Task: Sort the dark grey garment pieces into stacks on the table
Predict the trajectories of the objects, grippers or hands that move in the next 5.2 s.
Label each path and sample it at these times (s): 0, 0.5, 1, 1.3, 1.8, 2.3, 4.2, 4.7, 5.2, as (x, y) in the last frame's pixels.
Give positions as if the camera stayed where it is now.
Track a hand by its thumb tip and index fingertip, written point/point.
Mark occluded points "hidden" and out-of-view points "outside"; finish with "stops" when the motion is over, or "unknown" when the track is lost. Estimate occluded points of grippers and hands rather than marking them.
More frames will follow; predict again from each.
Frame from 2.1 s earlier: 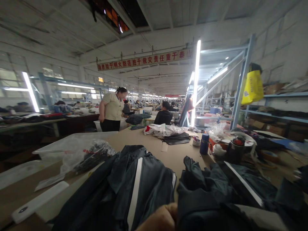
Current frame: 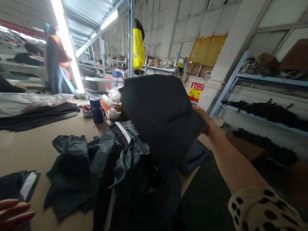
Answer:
dark grey garment piece: (161, 116) (188, 150) stops
dark grey garment piece with pale stripe: (132, 151) (132, 151) (119, 139) (110, 130) (55, 200) outside outside hidden (190, 126)
right hand: (191, 108)/(187, 111) (179, 126)/(177, 124) unknown

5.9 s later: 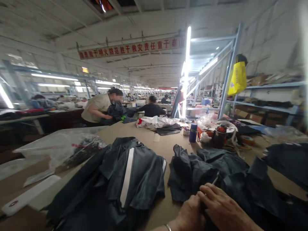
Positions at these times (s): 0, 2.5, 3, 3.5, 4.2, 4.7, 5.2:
dark grey garment piece with pale stripe: (214, 180) (197, 201) (196, 197) outside outside stops
dark grey garment piece with pale stripe: (253, 209) (253, 209) (253, 209) (253, 209) (207, 187) (196, 180) (193, 172)
left hand: (205, 217)/(207, 200) (174, 181)/(173, 182) unknown

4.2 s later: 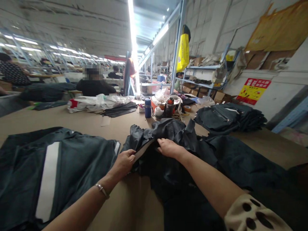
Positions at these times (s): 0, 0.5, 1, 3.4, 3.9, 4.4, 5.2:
dark grey garment piece with pale stripe: (154, 154) (139, 154) (130, 150) (105, 204) (113, 190) (233, 150) (211, 159)
dark grey garment piece with pale stripe: (134, 139) (134, 139) (134, 139) (134, 139) (134, 139) (134, 139) (130, 165)
left hand: (134, 157)/(138, 157) (126, 159)/(132, 159) (101, 159)/(110, 149) unknown
right hand: (158, 149)/(158, 144) (145, 142)/(136, 135) (142, 127)/(144, 133) (123, 166)/(131, 168) (148, 159)/(149, 156) (252, 125)/(254, 119) (143, 171)/(132, 159)

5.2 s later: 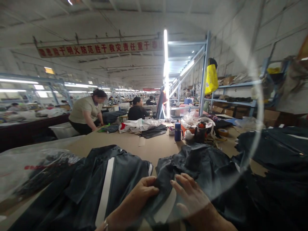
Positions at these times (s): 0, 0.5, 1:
dark grey garment piece with pale stripe: (166, 192) (148, 201) (148, 212)
left hand: (162, 191)/(165, 189) (147, 192)/(152, 182) (134, 178)/(134, 169)
right hand: (182, 205)/(171, 186) (170, 207)/(165, 185) (169, 177)/(169, 180)

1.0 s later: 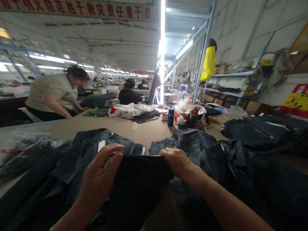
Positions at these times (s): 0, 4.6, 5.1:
dark grey garment piece with pale stripe: (142, 186) (294, 183) (294, 183)
left hand: (128, 157)/(128, 149) (170, 173)/(164, 173) (184, 162)/(181, 160)
right hand: (163, 156)/(162, 159) (256, 149)/(250, 143) (199, 171)/(199, 163)

